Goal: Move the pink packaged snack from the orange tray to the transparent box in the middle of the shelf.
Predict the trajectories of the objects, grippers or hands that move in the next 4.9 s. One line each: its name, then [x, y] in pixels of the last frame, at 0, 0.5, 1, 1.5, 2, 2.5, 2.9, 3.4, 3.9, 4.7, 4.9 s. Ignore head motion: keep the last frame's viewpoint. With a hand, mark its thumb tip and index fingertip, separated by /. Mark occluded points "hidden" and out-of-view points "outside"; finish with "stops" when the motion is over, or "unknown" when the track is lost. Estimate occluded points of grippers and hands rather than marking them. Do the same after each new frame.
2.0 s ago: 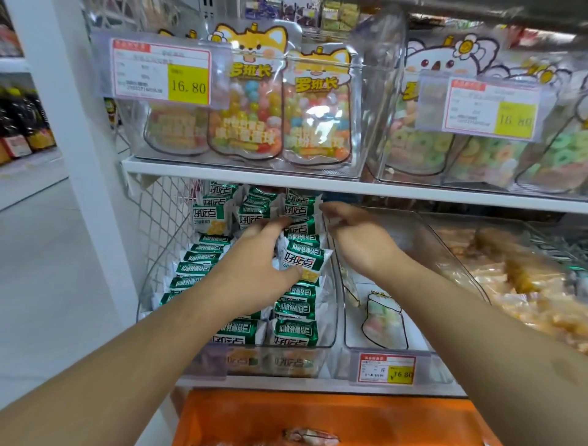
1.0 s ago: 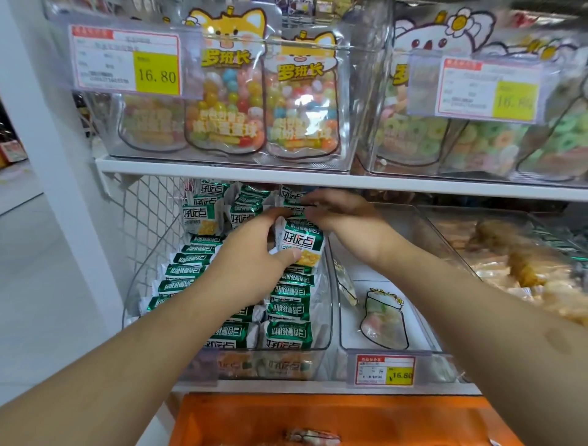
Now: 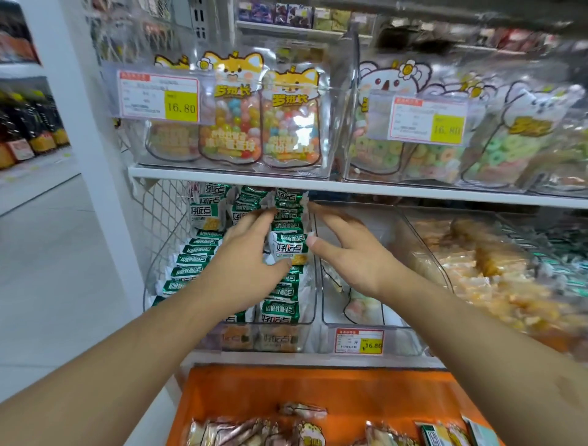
green and white biscuit packet: [438, 435] [438, 435] [438, 435] [438, 435] [434, 432] outside outside outside outside outside outside
left hand: [293, 255]/[276, 202] outside/[422, 415] outside outside outside outside outside outside outside outside/[333, 443] outside/[329, 435]
right hand: [309, 234]/[310, 201] [485, 439]/[467, 390] outside outside outside outside/[434, 435] outside outside outside outside outside/[336, 429]

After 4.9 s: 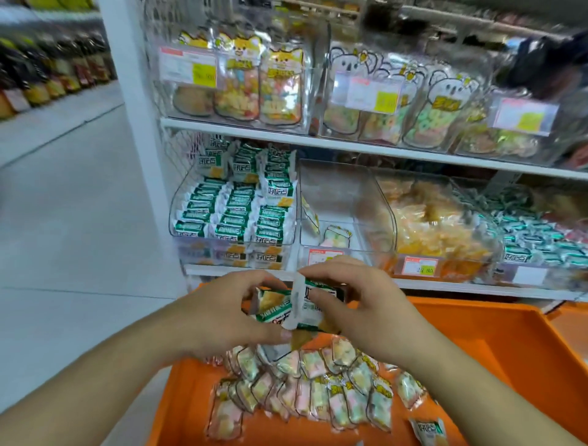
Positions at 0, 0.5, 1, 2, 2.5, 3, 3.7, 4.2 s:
green and white biscuit packet: [272, 307] [259, 273] [257, 247] [237, 164] [237, 169] [243, 172] [254, 179] hidden
green and white biscuit packet: [276, 314] [264, 290] [262, 256] [239, 171] [238, 175] [243, 178] [253, 184] hidden
green and white biscuit packet: [314, 306] [300, 284] [265, 272] [240, 181] [239, 186] [245, 187] stops
left hand: [300, 336]/[294, 284] [285, 270]/[282, 248] [271, 297]/[266, 232] [251, 189]/[231, 170] [237, 190]/[222, 181] [242, 189]/[230, 182] [333, 292]/[329, 255] [387, 381]/[384, 355]
right hand: [313, 291]/[298, 275] [290, 275]/[294, 266] [273, 284]/[279, 229] [232, 184]/[249, 148] [250, 186]/[264, 148] [260, 192]/[268, 158] [373, 299]/[372, 281] [442, 380]/[439, 357]

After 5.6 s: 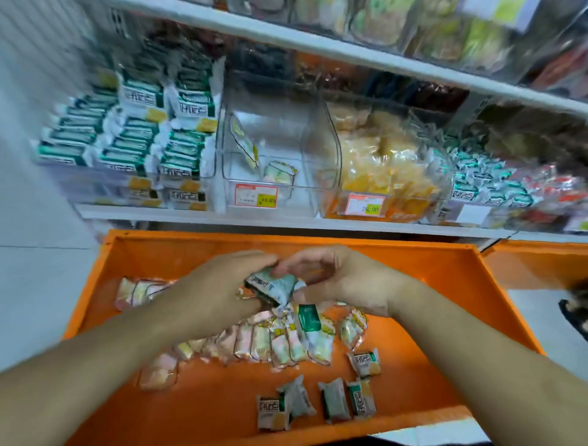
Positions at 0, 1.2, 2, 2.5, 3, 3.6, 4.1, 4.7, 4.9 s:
green and white biscuit packet: [262, 287] [198, 218] [246, 304] [271, 329] [254, 313] [120, 239] [59, 189] [87, 177] [104, 174]
green and white biscuit packet: [277, 286] [246, 232] [256, 314] [281, 342] [266, 323] [175, 251] [157, 229] [165, 221] [181, 207]
green and white biscuit packet: [366, 362] [366, 362] [366, 362] [356, 362] [324, 346] [202, 247] [172, 217] [170, 219] [166, 220]
left hand: [270, 301]/[289, 250] [230, 239]/[241, 239] [263, 327]/[252, 299] [286, 351]/[274, 322] [270, 336]/[257, 303] [185, 268]/[188, 239] [135, 194]/[156, 201] [147, 195]/[170, 200] [173, 255]/[169, 201]
right hand: [295, 298]/[279, 275] [262, 236]/[269, 222] [334, 318]/[329, 309] [362, 363]/[355, 352] [335, 353]/[333, 339] [221, 254]/[217, 225] [203, 228]/[202, 200] [199, 232]/[209, 198] [195, 236]/[211, 199]

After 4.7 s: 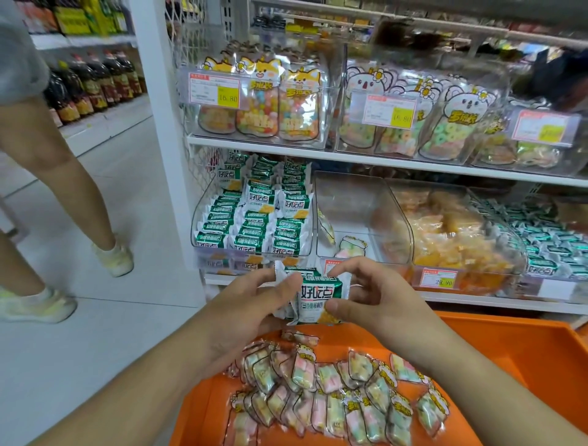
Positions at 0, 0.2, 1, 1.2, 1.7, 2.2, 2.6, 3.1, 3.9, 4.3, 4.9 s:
green and white biscuit packet: [296, 276] [300, 273] [238, 199] [224, 179] [218, 183] [220, 170] [217, 167] [220, 172] [220, 180] stops
green and white biscuit packet: [294, 294] [305, 284] [237, 209] [225, 192] [222, 196] [221, 181] [219, 177] [222, 181] [221, 189] stops
green and white biscuit packet: [321, 298] [318, 298] [201, 204] [186, 186] [187, 191] [187, 177] [188, 173] [198, 178] [195, 181] stops
left hand: [303, 281]/[298, 279] [316, 322]/[299, 280] [229, 236]/[234, 205] [217, 206]/[214, 180] [210, 207]/[208, 181] [218, 220]/[208, 177] [222, 217]/[210, 173] [230, 215]/[216, 172] [231, 216]/[214, 177] stops
right hand: [327, 305]/[332, 280] [324, 308]/[332, 280] [234, 237]/[240, 196] [224, 214]/[232, 176] [219, 217]/[223, 177] [222, 202]/[222, 161] [216, 195]/[221, 158] [222, 202]/[223, 162] [220, 172]/[222, 172] [226, 167]/[226, 168] [223, 173]/[225, 176]

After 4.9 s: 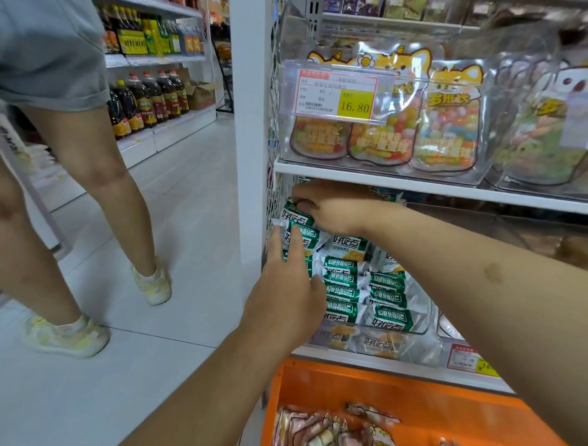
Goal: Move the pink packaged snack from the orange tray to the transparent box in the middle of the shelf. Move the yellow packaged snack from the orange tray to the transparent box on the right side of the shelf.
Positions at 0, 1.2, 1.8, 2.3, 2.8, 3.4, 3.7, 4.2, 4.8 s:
green and white biscuit packet: [302, 230] [304, 229] [299, 217] [297, 217] [296, 216] [298, 217] [299, 217] [314, 235] hidden
left hand: [316, 269]/[293, 216] [318, 271]/[296, 218] [316, 270]/[295, 218] [317, 270]/[297, 218] [316, 270]/[295, 220] [318, 266]/[290, 216] [319, 267]/[292, 215] [383, 321]/[362, 259] outside
right hand: [301, 206]/[304, 210] [313, 208]/[289, 194] [325, 207]/[320, 216] [326, 207]/[311, 203] [316, 194]/[298, 197] [311, 211]/[306, 205] [333, 213]/[322, 194] [442, 329]/[422, 288] outside

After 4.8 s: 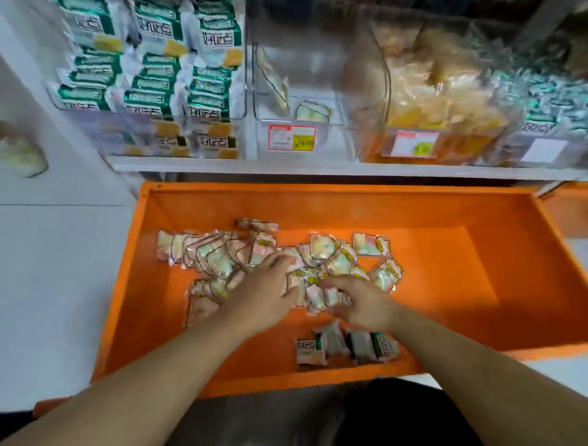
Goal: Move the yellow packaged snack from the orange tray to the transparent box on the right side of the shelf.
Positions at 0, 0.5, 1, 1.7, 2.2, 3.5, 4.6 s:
green and white biscuit packet: [311, 351] [314, 343] [299, 313] [290, 284] [301, 300] [180, 166] [175, 81]
green and white biscuit packet: [334, 339] [333, 342] [329, 320] [301, 281] [308, 301] [223, 155] [224, 90]
pair of green and white biscuit packets: [373, 346] [373, 346] [373, 346] [373, 346] [371, 343] [276, 156] [277, 67]
left hand: [301, 283]/[295, 252] [320, 358]/[317, 332] [307, 325]/[301, 313] [304, 285]/[298, 277] [316, 307]/[305, 291] [232, 166]/[229, 163] [229, 144]/[212, 86]
right hand: [329, 309]/[317, 283] [341, 345]/[323, 328] [330, 322]/[326, 310] [327, 297]/[306, 275] [374, 329]/[362, 317] [301, 194]/[273, 149] [299, 124]/[282, 101]

